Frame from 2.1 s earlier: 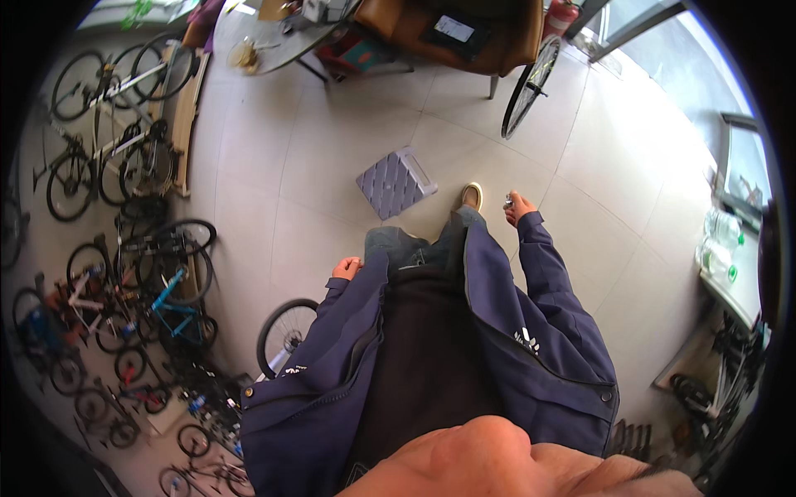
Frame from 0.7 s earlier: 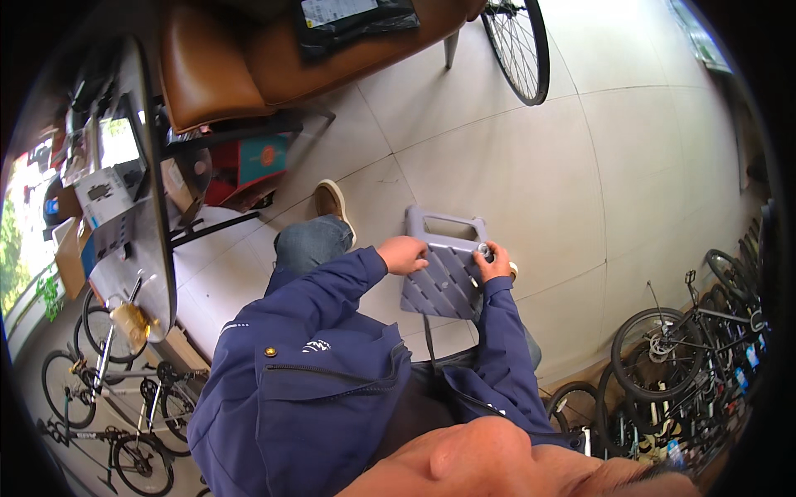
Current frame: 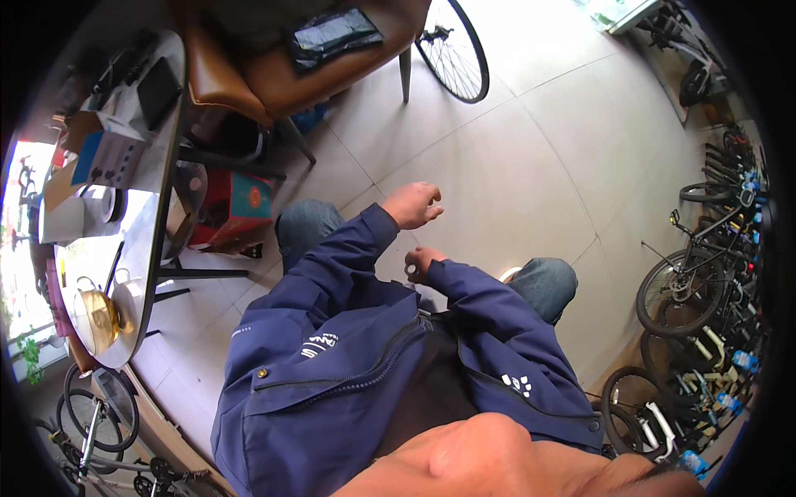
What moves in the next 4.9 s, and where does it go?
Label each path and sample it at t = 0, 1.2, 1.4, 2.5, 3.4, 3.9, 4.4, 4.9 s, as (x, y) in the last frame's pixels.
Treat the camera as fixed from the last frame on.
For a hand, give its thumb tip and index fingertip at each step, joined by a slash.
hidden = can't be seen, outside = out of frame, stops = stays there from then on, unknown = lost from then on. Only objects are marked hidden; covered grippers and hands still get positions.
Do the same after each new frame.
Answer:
black plastic parcel with white label: (333, 37) (403, 49) (465, 118) (462, 103) (461, 103) (433, 103) (292, 60) (292, 62)
round silver spoke wrench: (412, 270) (512, 174) (518, 177) (513, 176) (508, 181) (505, 183) (508, 186) (508, 206)
left hand: (441, 211)/(435, 201) (370, 47)/(367, 40) (428, 97)/(429, 84) (444, 126)/(444, 116) (443, 124)/(443, 117) (421, 108)/(419, 107) (267, 50)/(243, 51) (453, 14)/(438, 21)
right hand: (408, 280)/(407, 264) (509, 177)/(508, 163) (526, 165)/(508, 156) (514, 153)/(504, 154) (513, 157)/(505, 157) (502, 159)/(489, 160) (489, 184)/(483, 176) (496, 207)/(494, 195)

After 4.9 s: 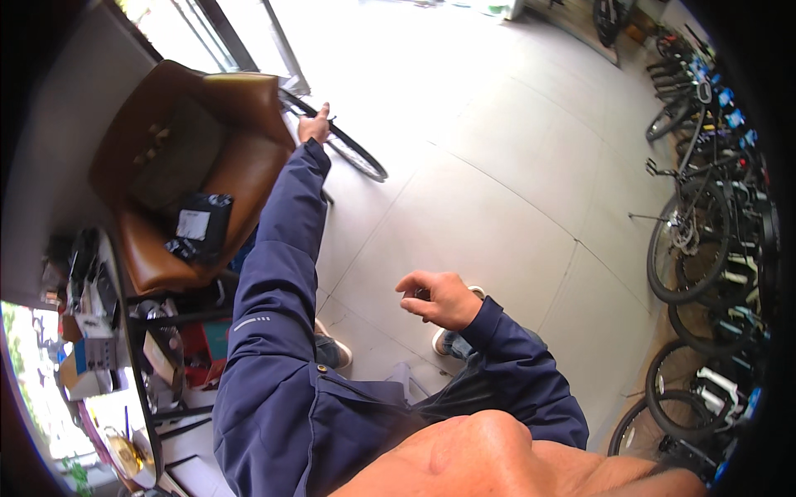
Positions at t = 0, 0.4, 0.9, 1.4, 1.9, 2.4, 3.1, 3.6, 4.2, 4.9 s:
black spoked bicycle wheel without tire: (336, 137) (352, 164) (373, 294) (362, 286) (361, 286) (364, 274) stops
round silver spoke wrench: (420, 294) (425, 283) (442, 267) (405, 293) (426, 233) (429, 234) (440, 238) stops
left hand: (323, 105)/(317, 116) (338, 134)/(337, 134) (350, 272)/(346, 271) (338, 285)/(336, 276) (330, 272)/(323, 257) (306, 246)/(303, 232) (301, 240)/(296, 229) unknown
right hand: (405, 302)/(402, 289) (415, 289)/(412, 276) (424, 269)/(430, 257) (395, 294)/(393, 278) (424, 224)/(412, 220) (442, 234)/(426, 216) (451, 229)/(437, 222) stops

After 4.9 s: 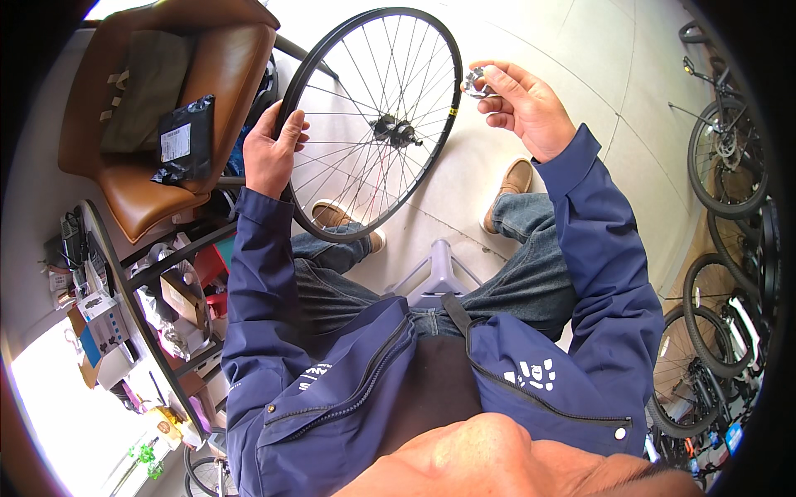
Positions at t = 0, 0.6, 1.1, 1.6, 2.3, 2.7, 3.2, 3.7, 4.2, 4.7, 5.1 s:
black spoked bicycle wheel without tire: (389, 129) (390, 129) (391, 130) (391, 130) (407, 134) (433, 142) (444, 143) stops
round silver spoke wrench: (478, 83) (477, 84) (477, 83) (477, 83) (480, 81) (500, 73) (498, 91) (481, 97) (485, 101) (481, 101) (476, 103)
left hand: (301, 113)/(294, 104) (302, 113)/(294, 104) (302, 113)/(294, 103) (304, 111)/(298, 104) (363, 113)/(378, 98) (438, 128)/(439, 104) (464, 127)/(457, 108) (454, 123)/(450, 102) (461, 123)/(458, 103) (458, 125)/(454, 105) (455, 128)/(447, 107)

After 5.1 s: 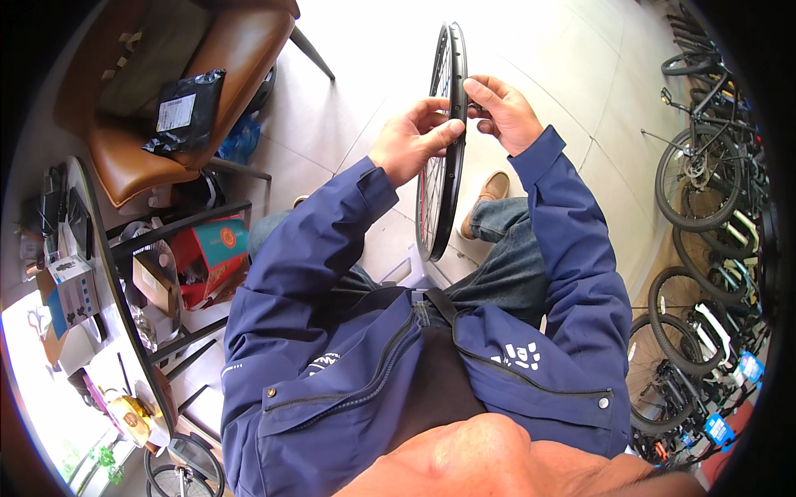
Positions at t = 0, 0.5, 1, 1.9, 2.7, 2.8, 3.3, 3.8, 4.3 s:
black spoked bicycle wheel without tire: (443, 140) (440, 139) (423, 133) (413, 133) (410, 132) stops
round silver spoke wrench: (478, 109) (486, 100) (497, 92) (424, 116) (434, 118) (444, 110) (468, 105) stops
left hand: (462, 126)/(453, 109) (449, 120)/(443, 106) (403, 107)/(411, 99) (384, 110)/(395, 103) (377, 108)/(386, 102) (369, 105)/(379, 100) (341, 99)/(354, 99) stops
right hand: (470, 83)/(463, 84) (480, 75)/(467, 82) (484, 84)/(477, 77) (401, 144)/(417, 97) (415, 130)/(423, 91) (427, 119)/(432, 91) (454, 107)/(449, 100) stops

